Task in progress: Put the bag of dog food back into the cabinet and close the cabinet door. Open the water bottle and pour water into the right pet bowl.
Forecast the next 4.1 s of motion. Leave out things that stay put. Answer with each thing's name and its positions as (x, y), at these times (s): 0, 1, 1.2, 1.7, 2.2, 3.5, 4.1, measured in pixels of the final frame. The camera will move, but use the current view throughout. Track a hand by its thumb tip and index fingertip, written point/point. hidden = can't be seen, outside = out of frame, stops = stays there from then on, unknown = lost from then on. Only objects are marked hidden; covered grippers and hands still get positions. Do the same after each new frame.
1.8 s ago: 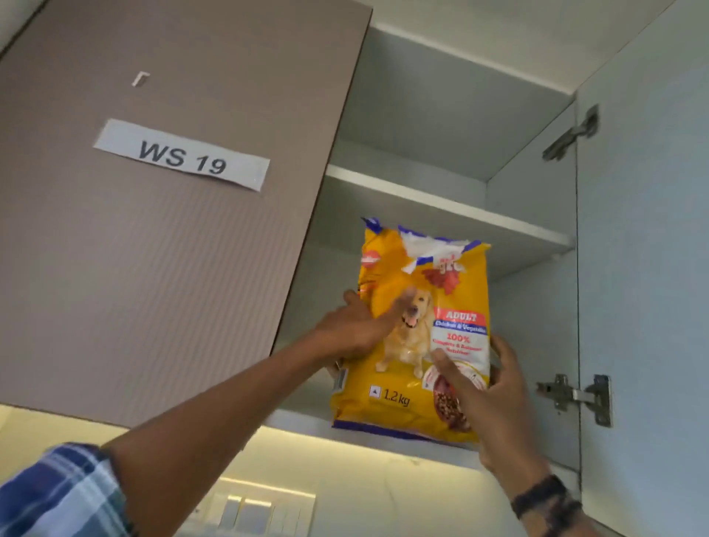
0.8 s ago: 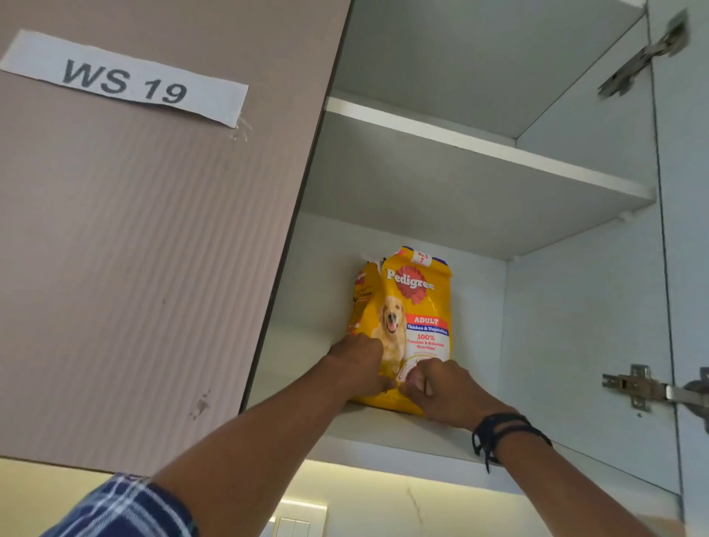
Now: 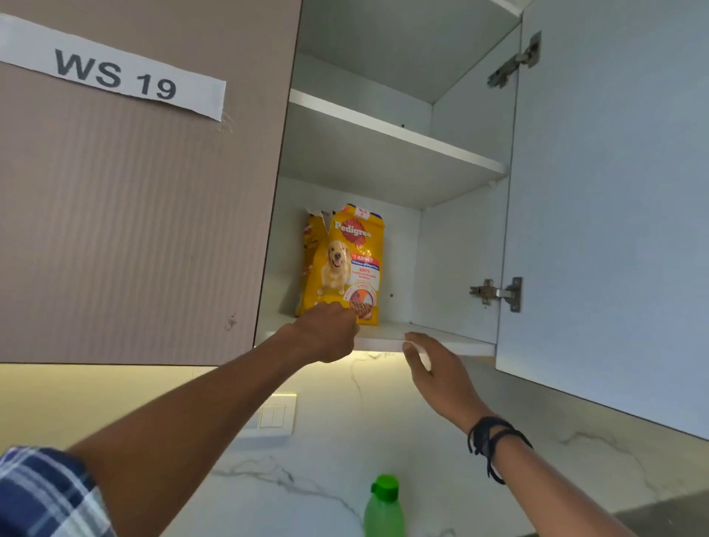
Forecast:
brown cabinet door with instruction sheet: (615, 205) outside (599, 130) (440, 163) (413, 179) (448, 362) hidden
green plastic water bottle: (384, 520) (384, 520) (384, 520) (384, 520) (384, 520) (384, 520) outside
left hand: (354, 321)/(345, 324) outside outside/(684, 31) (337, 231)/(327, 171) (297, 256)/(292, 213) outside outside/(369, 515)
right hand: (406, 345)/(405, 336) outside outside/(622, 454) (391, 320)/(417, 271) (344, 315)/(370, 281) outside (377, 530)/(410, 489)

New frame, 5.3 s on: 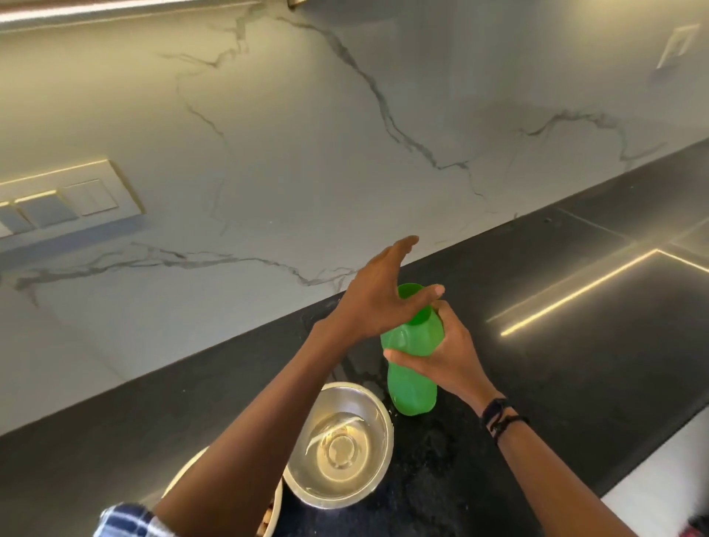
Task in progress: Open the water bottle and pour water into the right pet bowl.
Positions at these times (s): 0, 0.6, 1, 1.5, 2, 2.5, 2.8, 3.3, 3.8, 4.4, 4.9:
green bottle cap: (413, 301) (424, 300) (411, 309) (411, 309) (410, 305) (409, 302) (407, 302) (404, 304) (413, 304) (415, 292) (307, 332)
left hand: (443, 287)/(416, 235) (439, 289)/(430, 260) (386, 289)/(370, 277) (412, 289)/(404, 277) (398, 288)/(388, 278) (400, 318)/(408, 274) (426, 318)/(426, 257) (398, 272)/(415, 282) (422, 325)/(444, 314) (444, 288)/(434, 275) (296, 310)/(315, 316)
right hand: (387, 355)/(414, 306) (392, 350)/(416, 308) (393, 340)/(417, 312) (396, 342)/(417, 308) (397, 343)/(418, 308) (398, 342)/(421, 310) (396, 340)/(417, 310) (398, 341)/(420, 310) (399, 342)/(419, 312) (396, 340)/(417, 314) (392, 373)/(422, 315)

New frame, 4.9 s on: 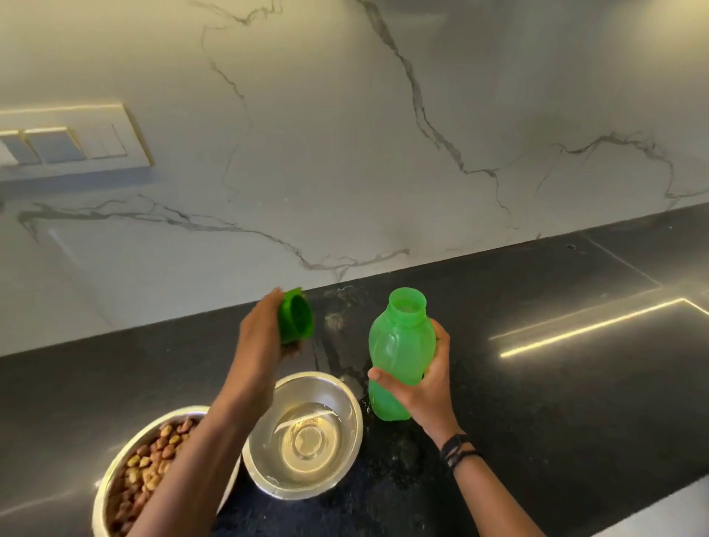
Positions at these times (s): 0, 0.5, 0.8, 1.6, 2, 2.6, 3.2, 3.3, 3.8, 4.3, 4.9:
green plastic water bottle: (401, 357) (394, 367) (385, 395) (403, 418) (406, 420) (404, 422) (407, 417) stops
green bottle cap: (295, 316) (200, 404) (181, 430) (180, 442) (169, 445) (171, 452) (171, 455) (171, 456) (180, 451) stops
left hand: (281, 291)/(300, 301) (175, 388)/(204, 381) (156, 415)/(192, 407) (161, 424)/(198, 416) (151, 430)/(187, 421) (156, 434)/(179, 431) (156, 435)/(181, 435) (157, 435)/(182, 434) (164, 434)/(189, 426) (167, 434)/(195, 425) (171, 435)/(197, 427)
right hand: (371, 375)/(416, 321) (365, 391)/(400, 326) (371, 429)/(376, 349) (398, 460)/(375, 372) (401, 455)/(378, 369) (396, 456)/(373, 371) (399, 447)/(375, 366) (398, 446)/(374, 365) (401, 446)/(373, 366) stops

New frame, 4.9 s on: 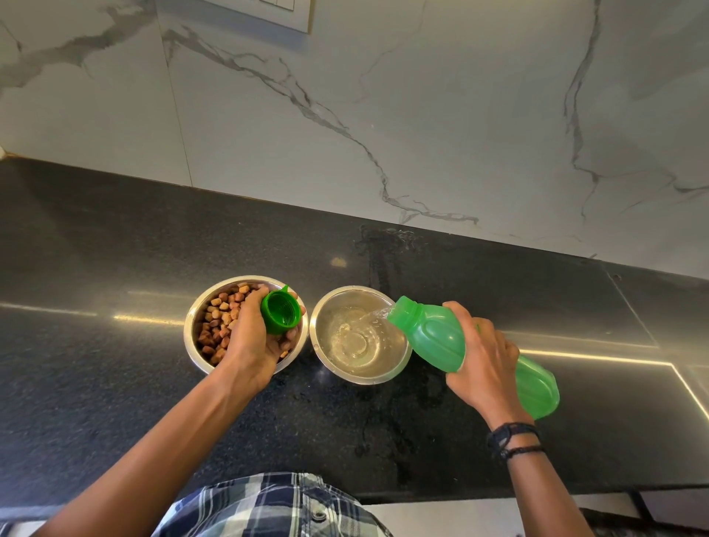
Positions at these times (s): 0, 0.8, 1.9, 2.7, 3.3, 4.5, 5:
green bottle cap: (280, 310) (283, 314) (284, 316) (285, 318) (285, 319) (291, 318) (296, 317)
left hand: (274, 291)/(291, 294) (276, 293)/(294, 299) (278, 296)/(294, 301) (279, 299)/(291, 303) (279, 300)/(295, 305) (284, 299)/(303, 306) (291, 296)/(302, 302)

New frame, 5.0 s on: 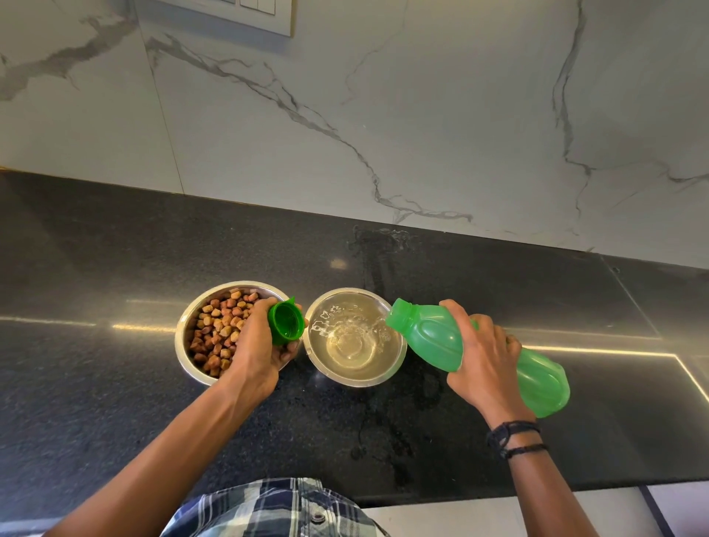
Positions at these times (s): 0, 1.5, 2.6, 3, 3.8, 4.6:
green plastic water bottle: (472, 355) (457, 330) (459, 335) (463, 338) (467, 263) (424, 203)
green bottle cap: (286, 321) (519, 259) (529, 284) (525, 286) (506, 216) (446, 156)
left hand: (280, 300)/(291, 306) (538, 281)/(502, 253) (515, 318)/(574, 278) (519, 310)/(529, 263) (410, 236)/(394, 220) (302, 259)/(292, 246)
right hand: (455, 372)/(447, 303) (433, 345)/(486, 294) (436, 349)/(487, 301) (439, 353)/(487, 307) (443, 270)/(488, 244) (408, 208)/(458, 200)

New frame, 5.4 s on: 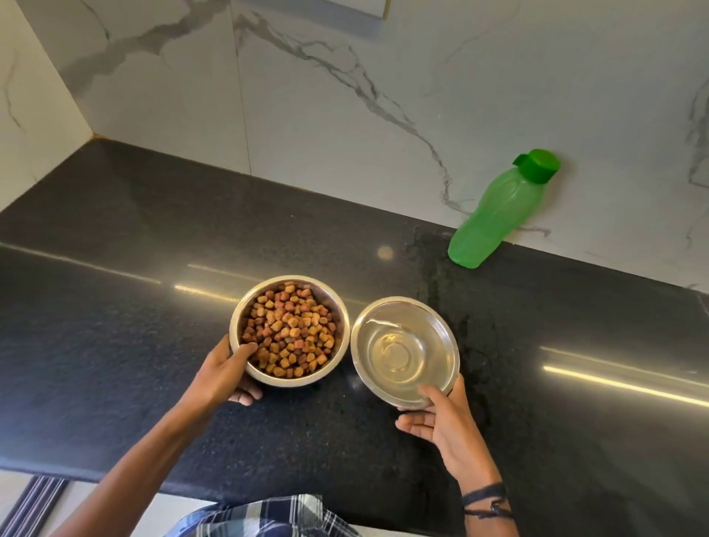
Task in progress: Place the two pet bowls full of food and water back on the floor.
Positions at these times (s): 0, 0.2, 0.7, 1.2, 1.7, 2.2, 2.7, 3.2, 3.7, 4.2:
steel pet bowl with kibble: (289, 330) (290, 331) (219, 352) outside outside hidden hidden hidden outside outside
steel pet water bowl: (404, 352) (404, 353) (369, 369) (211, 413) outside outside outside outside outside outside
left hand: (250, 345)/(253, 339) (253, 355)/(258, 341) (183, 388)/(188, 363) outside outside unknown
right hand: (420, 388)/(435, 362) (417, 393)/(430, 364) (376, 415)/(394, 375) (239, 466)/(249, 402) outside outside outside outside outside outside

